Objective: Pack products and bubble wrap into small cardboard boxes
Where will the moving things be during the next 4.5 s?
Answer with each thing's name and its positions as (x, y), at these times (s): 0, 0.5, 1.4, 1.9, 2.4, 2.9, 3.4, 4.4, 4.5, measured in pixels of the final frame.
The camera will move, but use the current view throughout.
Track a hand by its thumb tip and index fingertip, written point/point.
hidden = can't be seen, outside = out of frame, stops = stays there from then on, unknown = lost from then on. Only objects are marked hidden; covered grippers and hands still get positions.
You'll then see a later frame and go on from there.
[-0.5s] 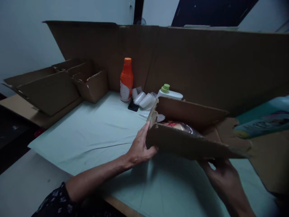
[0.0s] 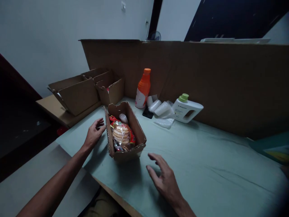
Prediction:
cardboard box with biscuit pack: (124, 133) (98, 118) (101, 103) stops
cardboard box with red packets: outside outside outside outside hidden (228, 190) (199, 172) (185, 148) (185, 148)
left hand: (106, 126)/(105, 119) (96, 136)/(93, 130) unknown
right hand: (147, 167)/(145, 154) (106, 144)/(109, 124) (97, 141)/(99, 137) outside unknown

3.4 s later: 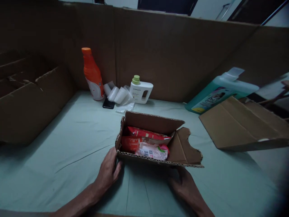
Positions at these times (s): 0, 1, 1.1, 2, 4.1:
cardboard box with red packets: (151, 145) (142, 126) (142, 125) (140, 125) (140, 125)
large bubble wrap sheet: (122, 96) (125, 95) (119, 94) (137, 177) (133, 169)
left hand: (119, 160)/(122, 148) (119, 95)/(118, 93) (114, 96)/(112, 93) (111, 191)/(118, 169) (99, 170)/(103, 162)
right hand: (169, 172)/(166, 166) (160, 146)/(156, 144) (160, 145)/(156, 143) unknown

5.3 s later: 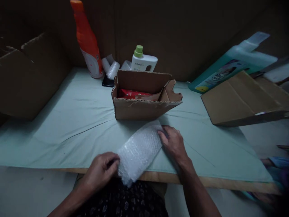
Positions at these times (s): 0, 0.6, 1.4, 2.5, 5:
cardboard box with red packets: (144, 98) (144, 98) (144, 98) (144, 98) (148, 103)
large bubble wrap sheet: (139, 152) (144, 156) (143, 156) (143, 152) hidden
left hand: (118, 161)/(121, 164) (123, 180)/(129, 172) (119, 182)/(136, 172) (135, 174)/(144, 163) (120, 115)/(125, 110)
right hand: (156, 131)/(155, 129) (159, 131)/(157, 130) (149, 149)/(144, 141) (150, 170)/(142, 165) unknown

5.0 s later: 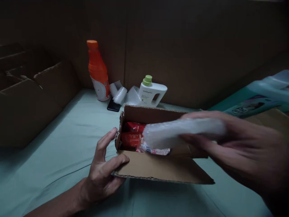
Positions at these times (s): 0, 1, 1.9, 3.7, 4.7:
cardboard box with red packets: (158, 145) (147, 142) (151, 135) (61, 99) (68, 87)

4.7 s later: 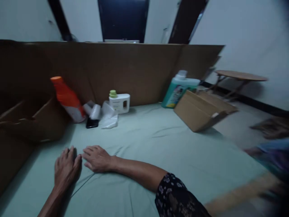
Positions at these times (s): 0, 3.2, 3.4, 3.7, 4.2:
cardboard box with tissue packs: (202, 110) (116, 137) (120, 135) (115, 138) (115, 138)
bubble wrap strip: (95, 112) hidden (77, 196) (106, 185) (130, 186)
right hand: (85, 164)/(84, 158) (143, 138)/(139, 135) (141, 138)/(139, 139) (144, 172)/(142, 173) (131, 197)/(128, 196)

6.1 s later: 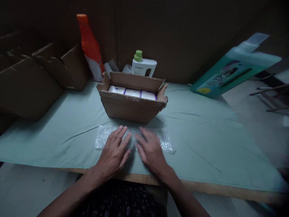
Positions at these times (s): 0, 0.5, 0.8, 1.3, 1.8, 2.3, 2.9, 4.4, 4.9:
bubble wrap strip: (135, 139) (138, 139) (135, 140) (119, 140) (118, 135) (122, 138) (117, 143) (135, 148) (133, 149)
left hand: (126, 148)/(130, 134) (117, 145)/(118, 133) (123, 150)/(125, 138) (112, 137)/(116, 135) (106, 133)/(109, 123) (115, 142)/(118, 131) (104, 141)/(105, 130) (116, 148)/(118, 141) (117, 143)/(113, 143)
right hand: (140, 143)/(136, 135) (171, 143)/(172, 135) (172, 140)/(174, 143) (127, 150)/(123, 143) (129, 142)/(126, 137) (138, 136)/(141, 135) (136, 148)/(141, 149) (153, 146)/(154, 143) (154, 143)/(156, 138)

